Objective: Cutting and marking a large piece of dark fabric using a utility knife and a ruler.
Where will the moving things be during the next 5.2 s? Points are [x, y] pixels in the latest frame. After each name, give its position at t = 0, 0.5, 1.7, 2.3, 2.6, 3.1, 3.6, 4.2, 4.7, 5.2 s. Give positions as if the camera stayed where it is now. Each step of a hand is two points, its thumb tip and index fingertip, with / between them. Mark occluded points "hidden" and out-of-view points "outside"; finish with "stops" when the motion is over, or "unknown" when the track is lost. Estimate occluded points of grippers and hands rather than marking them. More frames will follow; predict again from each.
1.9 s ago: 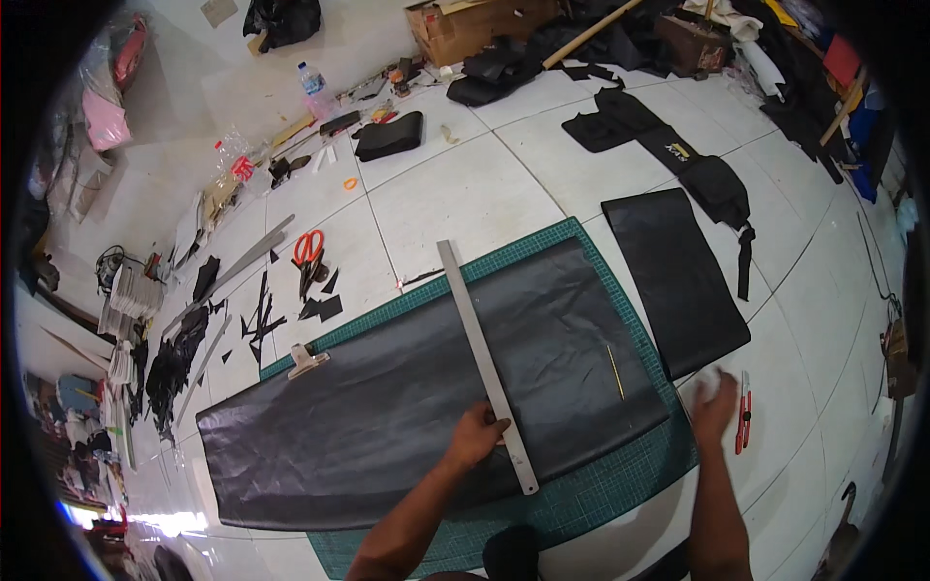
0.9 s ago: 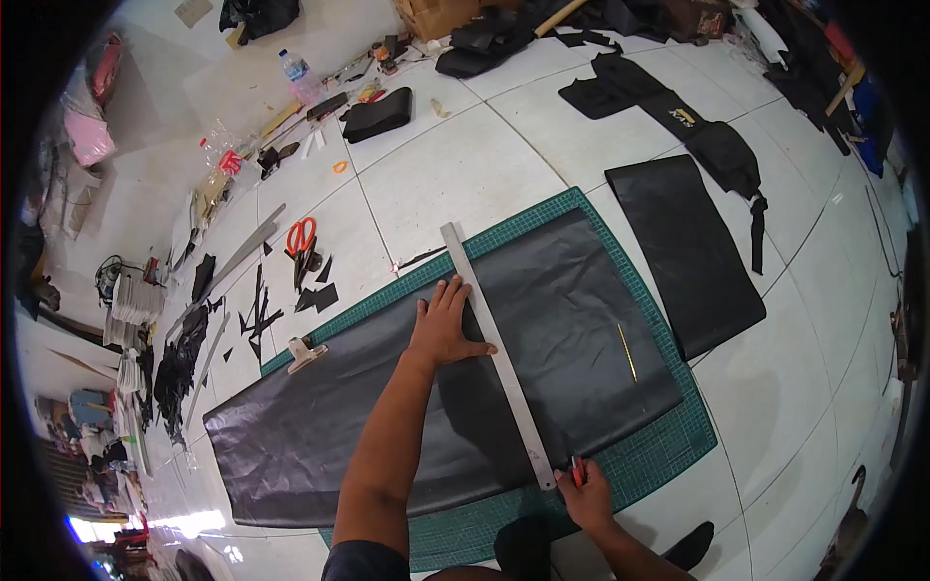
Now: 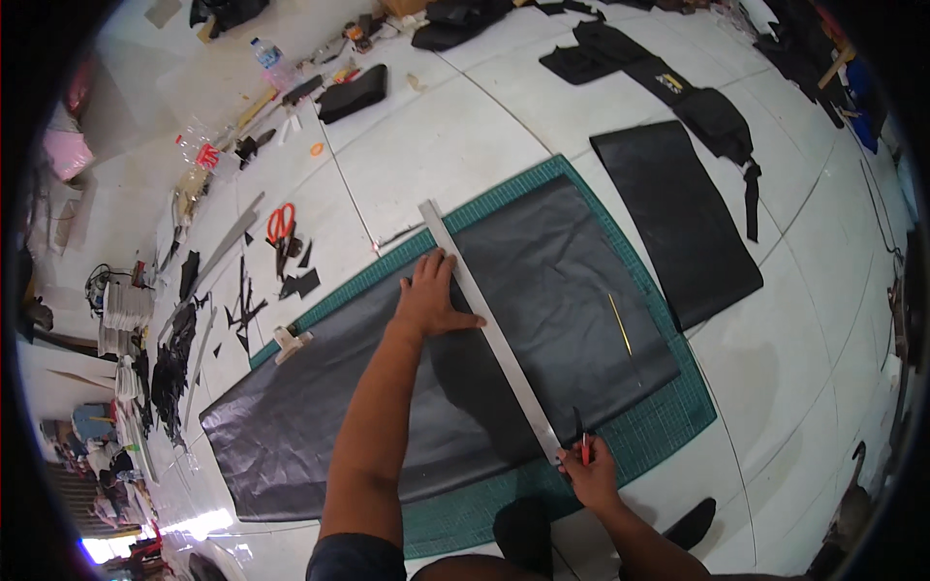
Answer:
red utility knife: [584, 446] [583, 446] [582, 437] [520, 342] [522, 345] [687, 338] [705, 340] [466, 252] [462, 255] [532, 379]
thin yellow marking pen: [620, 324] [620, 324] [620, 324] [641, 346] [652, 358] [668, 376] [687, 379] [710, 381] stops
left hand: [479, 327]/[449, 255] [478, 332]/[448, 254] [498, 365]/[460, 276] stops
right hand: [560, 450]/[574, 448] [559, 454]/[573, 449] [563, 447]/[586, 436] [514, 359]/[531, 333] [524, 356]/[535, 331] [668, 358]/[686, 339] [689, 360]/[701, 346] [470, 276]/[486, 272] [468, 277]/[483, 273] [540, 412]/[552, 394]

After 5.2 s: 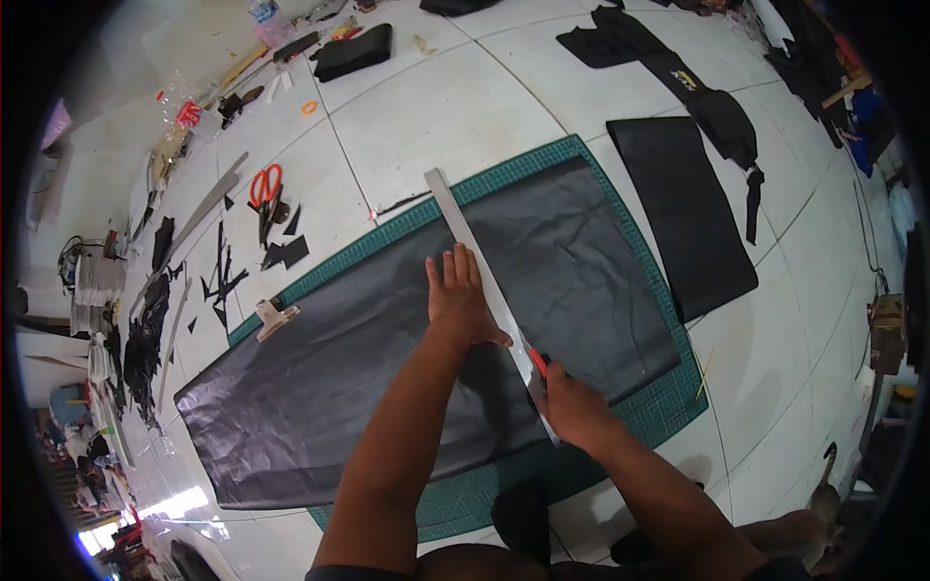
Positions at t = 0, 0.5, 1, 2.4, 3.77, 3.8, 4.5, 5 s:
long steel ruler: [509, 301] [537, 314] [467, 303] hidden hidden hidden hidden [562, 348]
red utility knife: [538, 362] [587, 461] [513, 273] [578, 446] [650, 384] [648, 385] [651, 384] [768, 221]
folded dark fabric panel: hidden hidden hidden hidden [583, 294] [583, 293] [591, 290] [700, 242]
right hand: [543, 395]/[556, 377] [595, 491]/[605, 478] [517, 313]/[530, 298] [583, 477]/[594, 462] [621, 372]/[636, 370] [621, 372]/[636, 371] [625, 370]/[641, 358] [742, 195]/[739, 170]

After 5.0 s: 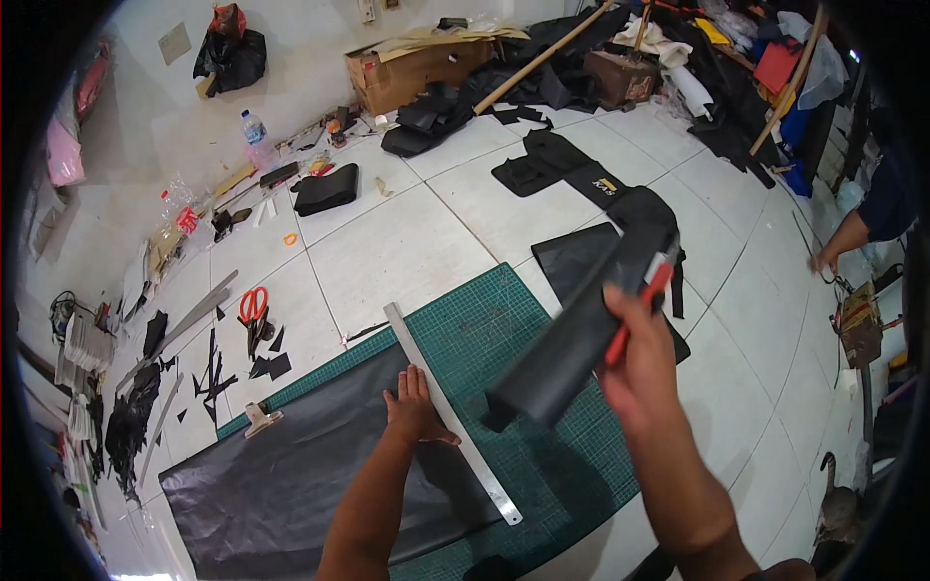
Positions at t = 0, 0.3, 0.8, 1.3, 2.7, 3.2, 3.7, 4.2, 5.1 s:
long steel ruler: [448, 417] [457, 415] [456, 408] [461, 409] [333, 372] stops
red utility knife: [644, 302] [670, 167] [688, 369] [698, 375] [484, 440] [513, 414] [581, 368] [495, 412] [506, 425]
large dark fabric sheet: [331, 468] [331, 468] [331, 468] [331, 468] [317, 483] [346, 468] [392, 449] [403, 463] [418, 474]
folded dark fabric panel: [574, 337] [577, 221] [620, 307] [606, 293] stops
metal bulldog clip: [262, 420] [262, 420] [262, 420] [262, 420] [262, 420] [262, 420] [262, 420] [262, 420] [319, 384]
left hand: [456, 447]/[417, 369] [458, 446]/[419, 368] [459, 448]/[418, 369] [456, 448]/[418, 369] [303, 574]/[282, 579] [336, 570]/[320, 573] [371, 557]/[358, 562] [295, 507]/[274, 515] [313, 507]/[291, 519]
right hand: [610, 291]/[616, 268] [641, 139]/[643, 141] [668, 357]/[674, 352] [675, 373]/[686, 377] [481, 464]/[494, 454] [516, 437]/[526, 423] [589, 379]/[600, 364] [514, 414]/[525, 399] [355, 345]/[365, 341]

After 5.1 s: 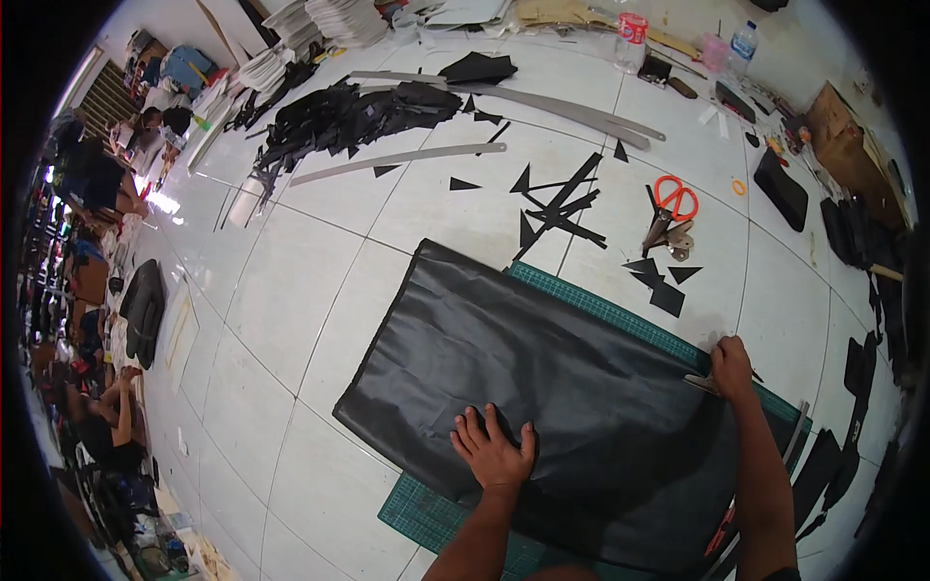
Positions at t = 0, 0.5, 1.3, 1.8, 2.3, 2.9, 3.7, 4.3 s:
long steel ruler: [786, 458] [786, 458] [786, 458] [786, 458] [768, 510] [777, 556] [709, 534] [703, 572]
red utility knife: [721, 532] [721, 532] [721, 532] [721, 532] [721, 532] [721, 532] outside outside
metal bulldog clip: [705, 381] [687, 370] [459, 260] [460, 251] stops
left hand: [527, 425]/[484, 407] [529, 428]/[489, 409] [543, 435]/[503, 417] [507, 428]/[470, 408] [475, 394]/[437, 373] [638, 551]/[645, 537] [592, 498]/[573, 493] [597, 530]/[602, 513]
right hand: [713, 347]/[718, 351] [703, 329]/[702, 334] [461, 214]/[474, 230] [590, 408]/[600, 398] [721, 514]/[729, 522] [689, 522]/[687, 513] outside outside

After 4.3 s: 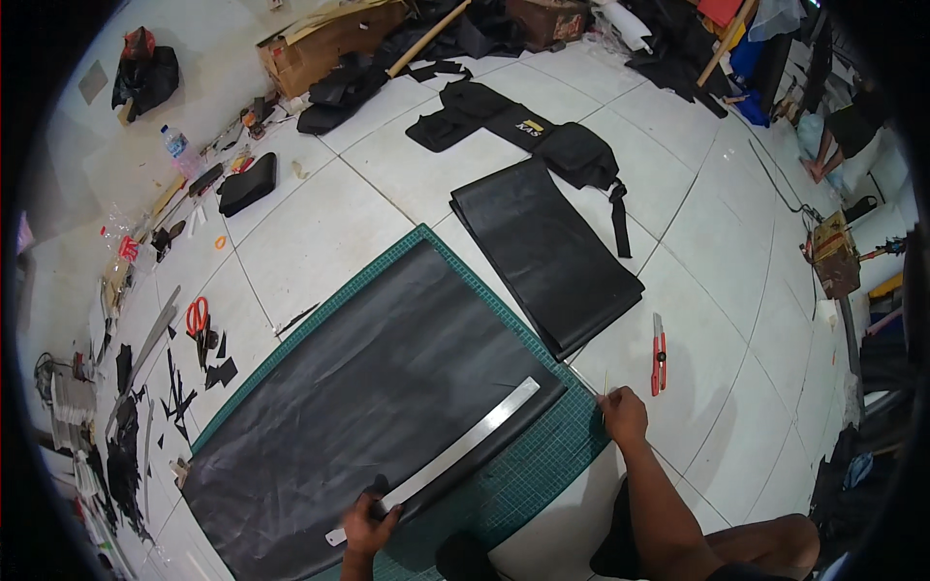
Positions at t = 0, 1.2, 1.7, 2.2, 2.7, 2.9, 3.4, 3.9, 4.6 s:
long steel ruler: [440, 463] [448, 463] [425, 476] [421, 478] [425, 468] [430, 465] [434, 461] [428, 464] [426, 468]
thin yellow marking pen: [604, 389] hidden hidden hidden hidden [538, 375] [445, 462] stops
left hand: [399, 509]/[381, 498] [417, 510]/[402, 497] [423, 505]/[411, 494] stops
right hand: [598, 397]/[612, 400] [549, 383]/[559, 379] [561, 374]/[569, 372] [566, 372]/[572, 369] [562, 377]/[570, 374] [562, 371]/[568, 367] [474, 469]/[469, 461] [478, 468]/[479, 462] [479, 468]/[480, 462]

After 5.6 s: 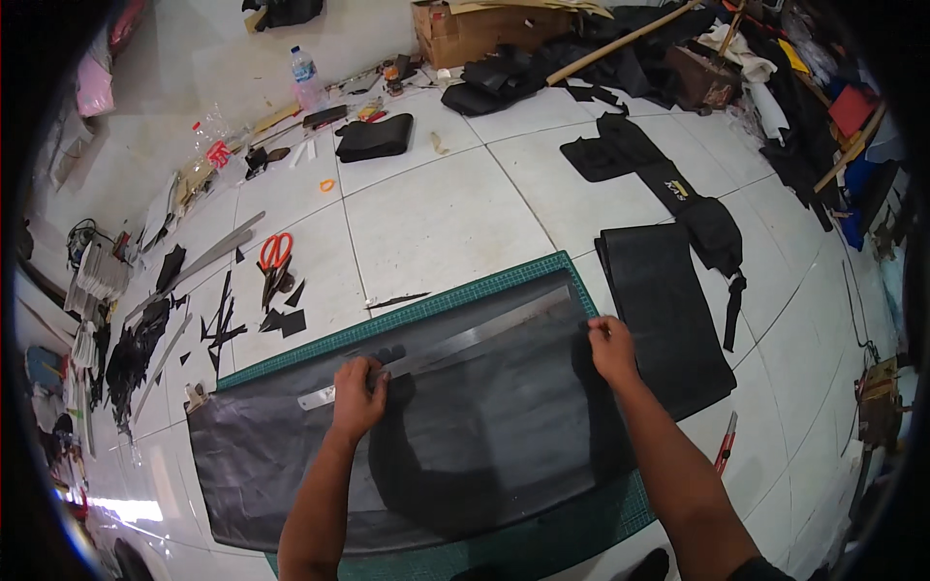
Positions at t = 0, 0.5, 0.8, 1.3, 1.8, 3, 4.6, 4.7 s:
long steel ruler: [433, 353] [443, 343] stops
thin yellow marking pen: [597, 327] hidden hidden hidden hidden [588, 286] [470, 337] [470, 336]
left hand: [383, 378]/[375, 370] [395, 371]/[390, 357] [395, 370]/[388, 355] [401, 363]/[396, 350] stops
right hand: [591, 327]/[592, 323] [562, 292]/[576, 292] [562, 292]/[572, 293] [569, 290]/[580, 294] [571, 292]/[580, 295] [579, 282]/[588, 285] [475, 335]/[475, 335] [474, 337]/[474, 335]

